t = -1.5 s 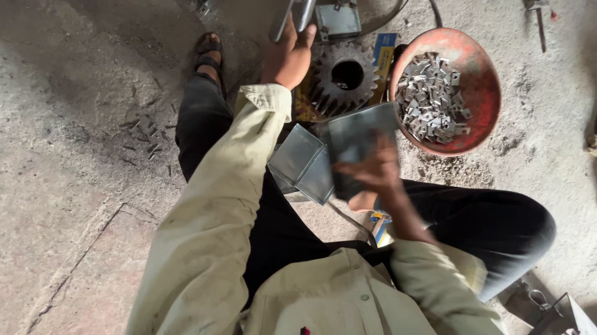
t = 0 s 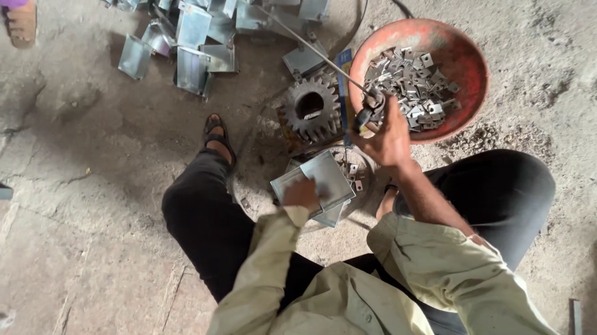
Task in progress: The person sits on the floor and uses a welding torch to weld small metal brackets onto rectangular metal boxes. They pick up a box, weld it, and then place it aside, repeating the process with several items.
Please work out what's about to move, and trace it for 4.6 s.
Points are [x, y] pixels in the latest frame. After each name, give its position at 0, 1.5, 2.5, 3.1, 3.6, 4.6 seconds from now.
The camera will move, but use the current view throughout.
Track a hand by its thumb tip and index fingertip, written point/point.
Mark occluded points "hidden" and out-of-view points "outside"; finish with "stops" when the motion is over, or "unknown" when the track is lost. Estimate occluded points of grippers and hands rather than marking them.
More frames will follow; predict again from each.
black welding electrode holder: [369, 110] [528, 74] [449, 93] [410, 150] [376, 161] [358, 169]
rectangular metal box: [322, 182] [301, 99] [310, 96] stops
small metal bracket: hidden hidden [301, 137] [292, 124] [295, 123] [302, 124]
left hand: [324, 197]/[316, 186] [328, 102]/[321, 96] [305, 135]/[299, 135] [294, 126]/[285, 124] [291, 123]/[292, 129] [299, 122]/[300, 127]
right hand: [349, 133]/[379, 91] [494, 96]/[518, 66] [422, 128]/[472, 69] [386, 173]/[425, 135] [351, 187]/[391, 152] [342, 188]/[370, 145]

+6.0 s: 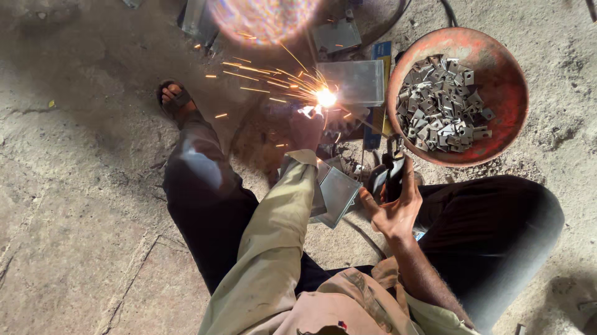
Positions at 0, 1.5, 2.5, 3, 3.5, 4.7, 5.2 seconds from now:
black welding electrode holder: [388, 175] [444, 173] [404, 182] [402, 176] [400, 175] [456, 175] [470, 179]
rectangular metal box: [351, 84] [333, 87] [325, 92] [321, 87] [322, 87] [324, 89] [333, 73]
small metal bracket: [318, 110] [318, 123] hidden hidden hidden hidden hidden
left hand: [316, 112]/[303, 113] [293, 70]/[291, 70] [310, 107]/[308, 103] [312, 107]/[310, 104] [309, 106]/[308, 105] [313, 110]/[313, 106] [336, 104]/[329, 107]
right hand: [364, 190]/[409, 153] [416, 174]/[468, 160] [381, 199]/[431, 163] [382, 194]/[430, 154] [381, 193]/[426, 153] [424, 181]/[489, 155] [439, 186]/[500, 160]

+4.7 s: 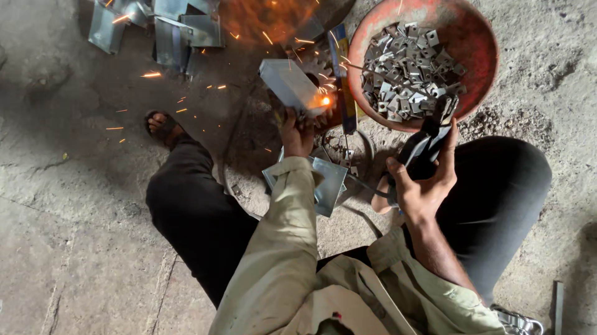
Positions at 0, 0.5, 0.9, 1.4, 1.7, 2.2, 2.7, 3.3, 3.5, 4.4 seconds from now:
black welding electrode holder: [424, 147] [441, 147] [449, 146] [491, 147] [490, 144] [448, 146] [364, 170] [346, 173] [345, 173] [340, 172]
rectangular metal box: [293, 87] [293, 70] [301, 76] [308, 88] stops
left hand: [291, 108]/[291, 104] [309, 99]/[303, 103] [318, 93]/[319, 95] [386, 105]/[380, 103] [379, 96]/[375, 96] [289, 112]/[284, 116] [290, 120]/[288, 125] [290, 119]/[290, 120] stops
right hand: [394, 160]/[453, 119] [410, 162]/[470, 121] [420, 162]/[478, 119] [452, 157]/[530, 138] [451, 154]/[525, 137] [418, 160]/[484, 126] [344, 190]/[382, 144] [329, 194]/[359, 146] [330, 194]/[358, 148] [328, 192]/[353, 144]

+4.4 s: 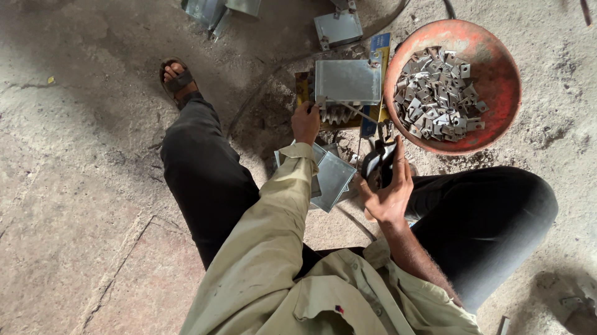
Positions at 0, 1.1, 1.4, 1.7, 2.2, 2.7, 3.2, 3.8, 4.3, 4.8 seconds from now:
black welding electrode holder: [381, 161] [382, 156] [378, 156] [380, 152] [402, 152] [436, 152] [439, 153] [425, 150] [401, 149] [396, 143]
rectangular metal box: [348, 81] [348, 81] [348, 81] [348, 81] [348, 81] [346, 83] [329, 91] [322, 73] [315, 71] [313, 71]
small metal bracket: [375, 58] [375, 58] [375, 58] [375, 58] [375, 58] [373, 58] [343, 57] [299, 44] stops
small metal bracket: [320, 103] [318, 101] [318, 101] [319, 100] [319, 100] [321, 107] [324, 123] [353, 88] [351, 89] hidden
left hand: [316, 104]/[314, 105] [313, 102]/[314, 102] [311, 103]/[311, 106] [311, 101]/[308, 98] [313, 99]/[314, 102] [319, 67]/[308, 51] [286, 87]/[302, 92] [315, 96]/[313, 91] stops
right hand: [362, 178]/[403, 137] [360, 170]/[405, 132] [357, 170]/[400, 132] [357, 168]/[401, 130] [374, 163]/[426, 129] [406, 160]/[463, 139] [412, 158]/[464, 140] [395, 164]/[456, 138] [374, 166]/[425, 132] [375, 161]/[420, 127]

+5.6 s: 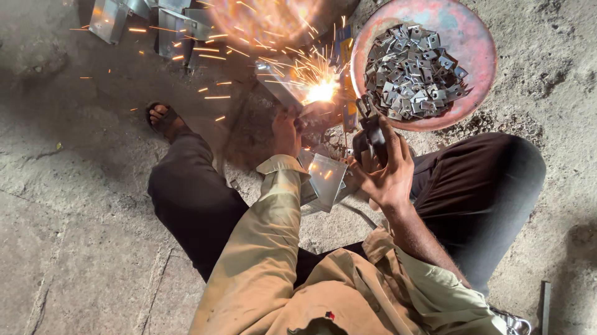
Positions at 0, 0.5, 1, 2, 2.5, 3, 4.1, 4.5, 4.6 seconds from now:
black welding electrode holder: [370, 138] [418, 126] [426, 126] [441, 104] [470, 70] [510, 72] [482, 82] [388, 115] [379, 123]
rectangular metal box: [289, 86] [287, 80] outside outside stops
rectangular metal box: [307, 189] [307, 189] [307, 189] [309, 140] [309, 79] stops
small metal bracket: hidden hidden hidden hidden hidden hidden [322, 128] [289, 110] [290, 111]
left hand: [293, 108]/[292, 108] [292, 105]/[292, 102] [280, 12]/outside [285, 120]/[288, 120] [285, 70]/[264, 73] [386, 100]/[386, 83] [324, 130]/[317, 116] [286, 117]/[284, 116] [291, 108]/[289, 109]
right hand: [352, 161]/[387, 117] [387, 136]/[443, 115] [397, 140]/[448, 117] [409, 119]/[461, 88] [439, 87]/[499, 55] [473, 85]/[540, 66] [448, 96]/[512, 71] [367, 137]/[408, 94] [357, 144]/[392, 102]

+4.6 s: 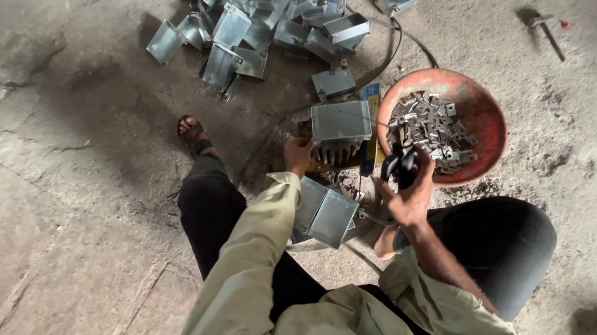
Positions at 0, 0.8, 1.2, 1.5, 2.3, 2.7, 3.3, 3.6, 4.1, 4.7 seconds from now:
black welding electrode holder: [401, 164] [374, 180] [367, 179] [368, 179] [371, 174] [361, 180] [458, 173] [459, 181] [458, 182] [413, 177]
rectangular metal box: [340, 122] [340, 122] [340, 122] [340, 122] [340, 122] [340, 122] [340, 122] [347, 115] [338, 139] [326, 127]
small metal bracket: [313, 143] [316, 142] [318, 143] [319, 143] hidden hidden [320, 143] [320, 140] [340, 171] [354, 136]
left hand: [315, 141]/[312, 141] [313, 142]/[316, 145] [315, 142]/[319, 149] [315, 142]/[319, 150] [314, 147]/[313, 149] [312, 141]/[313, 143] [313, 142]/[312, 144] [321, 110]/[313, 95] [304, 140]/[314, 142] [313, 143]/[314, 136]
right hand: [378, 180]/[416, 147] [357, 197]/[391, 168] [345, 194]/[381, 179] [349, 193]/[380, 166] [353, 190]/[380, 166] [346, 195]/[370, 164] [457, 170]/[474, 156] [468, 175]/[468, 170] [461, 175]/[465, 172] [393, 190]/[429, 162]

